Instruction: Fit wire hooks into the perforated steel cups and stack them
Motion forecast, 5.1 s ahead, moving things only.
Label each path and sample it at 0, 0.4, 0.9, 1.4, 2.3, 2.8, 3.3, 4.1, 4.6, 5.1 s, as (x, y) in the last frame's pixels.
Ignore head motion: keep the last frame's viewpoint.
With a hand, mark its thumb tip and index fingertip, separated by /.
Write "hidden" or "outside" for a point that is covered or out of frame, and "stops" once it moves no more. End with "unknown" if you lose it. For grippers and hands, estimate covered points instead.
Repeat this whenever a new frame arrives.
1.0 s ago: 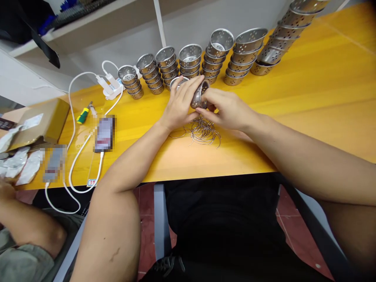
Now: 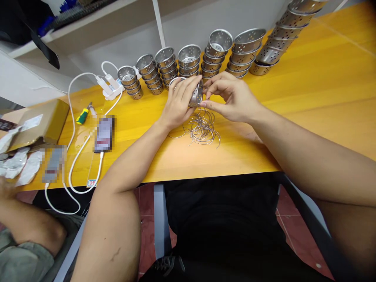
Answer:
perforated steel cup: (196, 93) (195, 93) (178, 80) stops
perforated steel cup: (307, 5) (307, 5) (307, 5) (307, 5) (307, 5) (307, 5) (308, 3) hidden hidden (223, 53)
perforated steel cup: (295, 20) (295, 20) (295, 20) (295, 20) (295, 20) (295, 20) (292, 18) hidden hidden (202, 66)
left hand: (199, 103)/(200, 79) (198, 103)/(200, 78) (180, 89)/(166, 65) (182, 91)/(173, 66) (179, 93)/(171, 77) (180, 94)/(171, 75) (180, 94)/(172, 77) (182, 95)/(173, 76) (182, 95)/(172, 76) (207, 114)/(196, 74)
right hand: (197, 108)/(190, 90) (196, 110)/(191, 90) (205, 103)/(210, 98) (200, 124)/(202, 118) (197, 119)/(200, 115) unknown

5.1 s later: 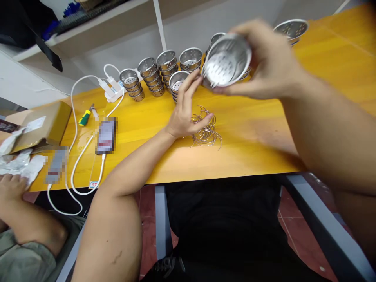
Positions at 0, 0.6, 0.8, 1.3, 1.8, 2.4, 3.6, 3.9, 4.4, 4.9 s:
perforated steel cup: hidden (201, 97) (200, 95) (201, 98) (199, 100) (201, 103) (201, 93) (216, 92) (220, 93) (220, 93)
perforated steel cup: (207, 72) (192, 105) (191, 104) (191, 107) (188, 107) (190, 110) (192, 106) (195, 107) (193, 106) (197, 107)
left hand: (209, 116)/(198, 76) (204, 113)/(198, 84) (202, 113)/(199, 83) (203, 117)/(199, 86) (200, 115)/(196, 94) (203, 116)/(198, 98) (199, 118)/(195, 90) (201, 126)/(196, 91) (203, 119)/(200, 98) (203, 127)/(201, 100)
right hand: (209, 92)/(216, 43) (192, 111)/(191, 80) (194, 100)/(192, 94) (197, 97)/(195, 87) (209, 106)/(208, 106) (211, 105)/(213, 102) (203, 105)/(205, 104) (217, 101)/(215, 101) (201, 114)/(192, 112) (200, 119)/(203, 116)

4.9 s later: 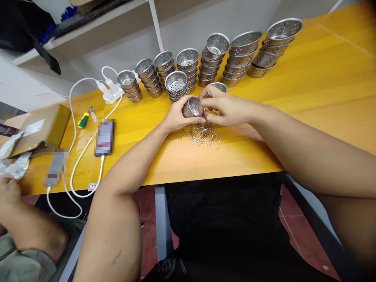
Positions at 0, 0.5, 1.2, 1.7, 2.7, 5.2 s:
perforated steel cup: (193, 107) (192, 106) (190, 105) (193, 105) (196, 97) (217, 84)
perforated steel cup: (284, 31) (284, 31) (284, 31) (284, 31) (284, 31) (255, 17)
perforated steel cup: (275, 47) (275, 47) (275, 47) (275, 47) (275, 47) (231, 43)
left hand: (201, 127)/(199, 100) (202, 124)/(197, 95) (201, 120)/(195, 93) (201, 120)/(196, 96) (200, 117)/(193, 83) (197, 116)/(191, 83)
right hand: (198, 119)/(201, 116) (196, 118)/(198, 108) (199, 106)/(202, 102) (206, 108)/(212, 104) (199, 112)/(201, 107) (223, 59)/(249, 44)

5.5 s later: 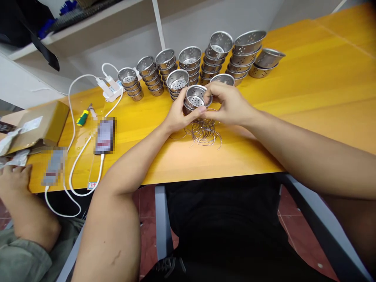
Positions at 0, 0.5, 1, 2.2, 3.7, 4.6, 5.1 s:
perforated steel cup: (198, 97) (198, 99) (196, 97) (192, 94) (215, 77) (222, 78) (226, 76)
left hand: (197, 116)/(197, 88) (202, 114)/(197, 92) (200, 113)/(198, 91) (193, 103)/(190, 90) (197, 112)/(195, 89) (198, 114)/(196, 89) (199, 121)/(193, 85)
right hand: (193, 117)/(202, 106) (204, 116)/(207, 106) (206, 109)/(208, 106) (211, 112)/(214, 103) (214, 91)/(216, 91) (220, 89)/(221, 89) (203, 106)/(196, 102)

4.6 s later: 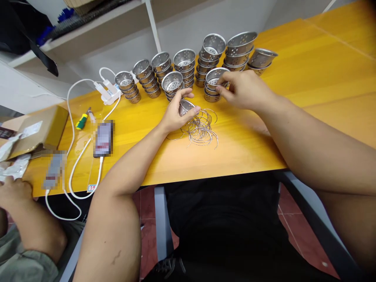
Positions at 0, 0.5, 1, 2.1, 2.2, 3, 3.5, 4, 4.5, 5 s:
left hand: (193, 114)/(191, 90) (195, 122)/(188, 87) (196, 121)/(190, 87) (197, 124)/(191, 86) (198, 125)/(192, 87) (200, 121)/(194, 96) (202, 120)/(195, 99) (202, 119)/(195, 98) (202, 121)/(196, 99) (202, 123)/(196, 100)
right hand: (215, 90)/(216, 89) (198, 107)/(191, 103) (188, 121)/(183, 107) (193, 120)/(188, 101) (194, 122)/(186, 110) (199, 115)/(199, 112) (200, 116)/(203, 112) (199, 115)/(200, 111) (201, 116)/(202, 113) (201, 116)/(203, 113)

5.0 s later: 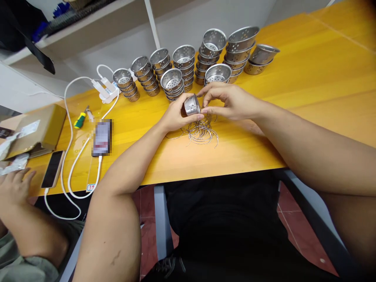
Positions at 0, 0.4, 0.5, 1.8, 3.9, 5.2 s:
perforated steel cup: (192, 106) (187, 97) (188, 97) (229, 50) (220, 68) (220, 68)
perforated steel cup: (264, 54) (264, 54) (264, 54) (264, 54) (302, 7) (192, 98)
perforated steel cup: (254, 68) (254, 68) (254, 68) hidden (275, 22) (182, 104)
left hand: (202, 122)/(196, 98) (196, 112)/(189, 84) (196, 113)/(187, 83) (196, 108)/(194, 96) (200, 108)/(197, 103) (194, 107)/(192, 98)
right hand: (201, 115)/(203, 111) (205, 107)/(206, 102) (203, 109)/(206, 104) (221, 74)/(219, 75) (270, 36)/(274, 21) (201, 111)/(201, 107)

